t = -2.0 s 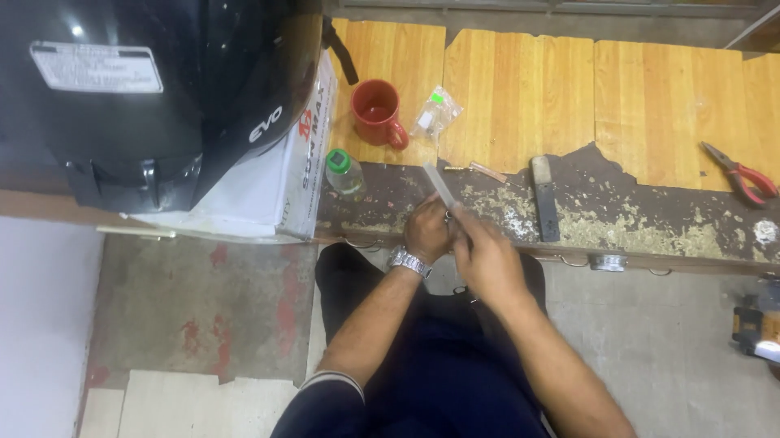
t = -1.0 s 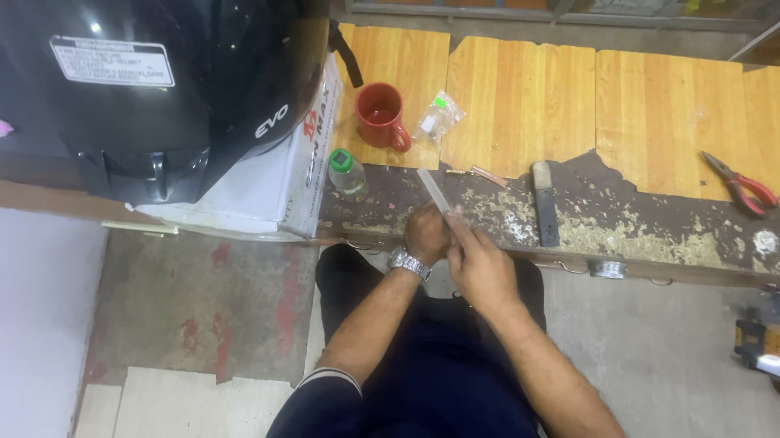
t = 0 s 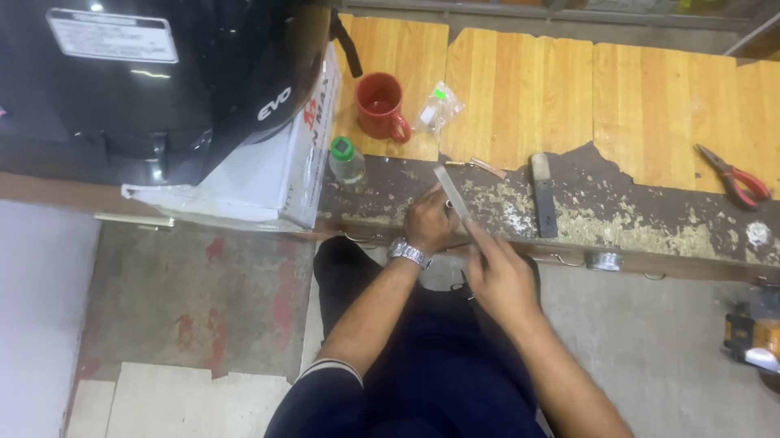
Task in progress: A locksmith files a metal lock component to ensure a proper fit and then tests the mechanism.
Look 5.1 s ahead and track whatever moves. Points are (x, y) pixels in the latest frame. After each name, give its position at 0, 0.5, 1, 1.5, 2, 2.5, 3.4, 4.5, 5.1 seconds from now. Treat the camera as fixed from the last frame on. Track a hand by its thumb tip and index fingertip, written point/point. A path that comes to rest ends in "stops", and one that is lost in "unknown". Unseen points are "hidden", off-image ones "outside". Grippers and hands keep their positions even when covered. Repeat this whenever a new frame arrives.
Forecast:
flat metal file with black handle: (461, 211) (459, 210) (451, 207) (446, 199) (443, 195) (520, 257) (493, 283) (500, 280) (449, 196)
cylindrical metal lock component: (448, 204) (446, 205) hidden hidden hidden (437, 192) (450, 194) (449, 197) (444, 203)
left hand: (454, 199)/(452, 206) (456, 195)/(450, 206) (456, 193)/(450, 208) (454, 199)/(448, 204) (457, 191)/(450, 204) (448, 185)/(446, 209) (461, 191)/(460, 222) (470, 197)/(468, 182) (454, 202)/(451, 211)
right hand: (473, 247)/(466, 223) (470, 248)/(463, 224) (460, 242)/(454, 221) (457, 236)/(450, 209) (452, 231)/(446, 198) (522, 290)/(524, 263) (497, 315)/(496, 288) (502, 313)/(503, 284) (455, 224)/(450, 200)

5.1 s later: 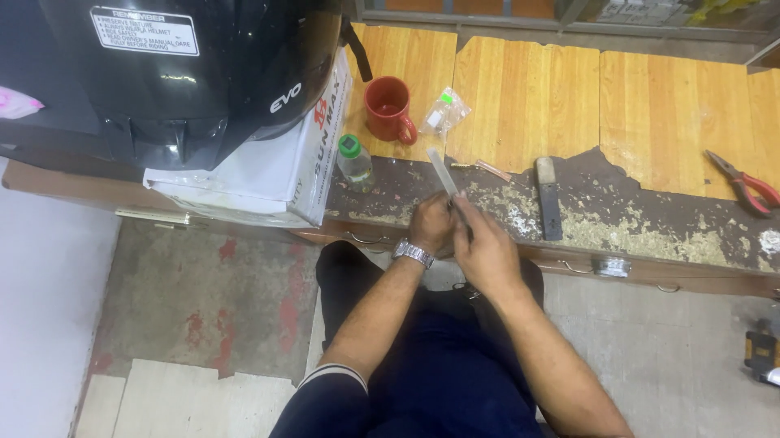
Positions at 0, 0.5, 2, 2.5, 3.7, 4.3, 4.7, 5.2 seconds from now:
flat metal file with black handle: (453, 195) (447, 193) (451, 196) (450, 192) (466, 241) (459, 206) (473, 220) (474, 231)
right hand: (458, 222)/(454, 199) (456, 224)/(449, 199) (461, 226)/(455, 202) (456, 219)/(452, 194) (477, 276)/(472, 248) (468, 243)/(465, 211) (483, 259)/(481, 231) (485, 273)/(484, 237)

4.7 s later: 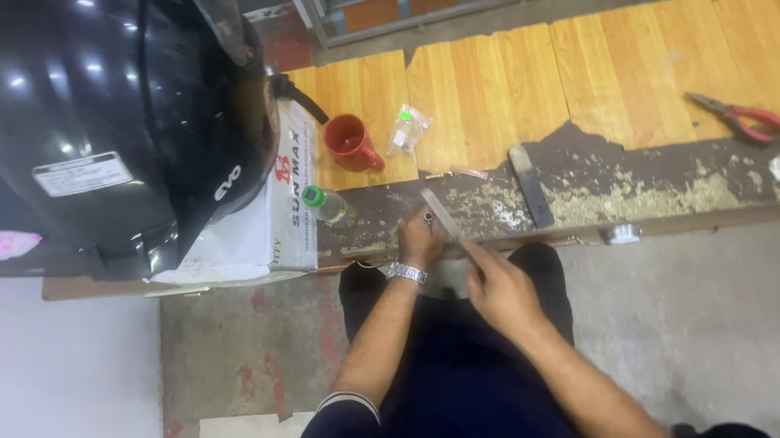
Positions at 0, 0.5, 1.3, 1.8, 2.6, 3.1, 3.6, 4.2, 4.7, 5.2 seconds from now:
flat metal file with black handle: (455, 230) (459, 240) (609, 184) (600, 168) stops
cylindrical metal lock component: (429, 219) (426, 217) (410, 229) (427, 271) (444, 304) (445, 309) (458, 320) (454, 326) (444, 338) (427, 306)
left hand: (438, 213)/(438, 225) (434, 214)/(436, 223) (421, 215)/(443, 237) (434, 250)/(432, 248) (462, 283)/(473, 308) (476, 316)/(471, 325) (488, 318)/(470, 322) (496, 344)/(475, 345) (484, 356)/(484, 375) (451, 306)/(446, 323)
right hand: (469, 269)/(462, 241) (477, 281)/(466, 246) (607, 217)/(617, 191) (507, 253)/(507, 240) (465, 313)/(473, 348) (462, 312)/(440, 300) (447, 309)/(437, 319) (459, 341)/(454, 359) (454, 348)/(460, 377) (452, 314)/(437, 287)

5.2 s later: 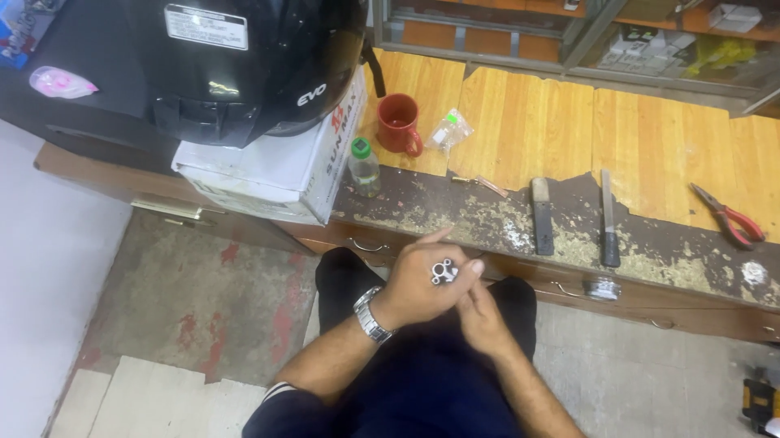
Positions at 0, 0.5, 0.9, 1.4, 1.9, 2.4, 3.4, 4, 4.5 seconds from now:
cylindrical metal lock component: (444, 271) (448, 263) (454, 267) (431, 244) (440, 261) (441, 268) (469, 271) stops
left hand: (480, 264)/(466, 282) (478, 254)/(457, 264) (483, 261)/(461, 267) (417, 197)/(426, 231) (426, 217)/(445, 250) (482, 267)/(481, 300) (471, 266)/(479, 258) (482, 282)/(485, 260) (454, 276)/(454, 258)
right hand: (458, 290)/(446, 267) (456, 307)/(451, 304) (461, 298)/(454, 297) (465, 302)/(457, 301) (482, 285)/(447, 294) (470, 290)/(445, 283) (474, 275)/(480, 308) (479, 270)/(465, 299) (499, 282)/(486, 299)

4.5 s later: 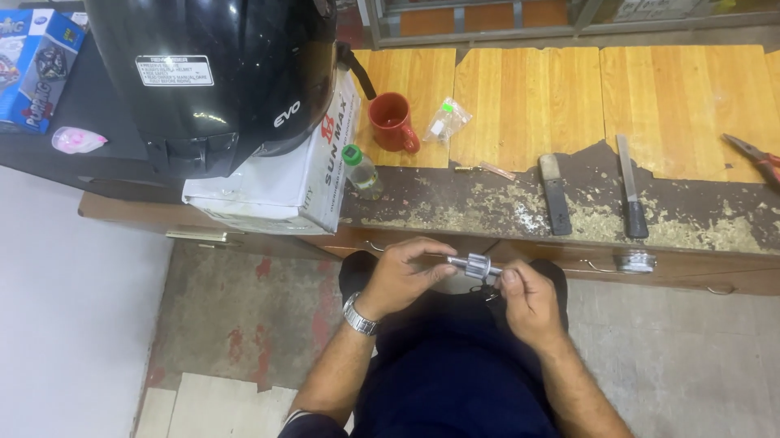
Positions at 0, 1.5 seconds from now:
right hand: (508, 270)/(498, 288) (509, 273)/(499, 264)

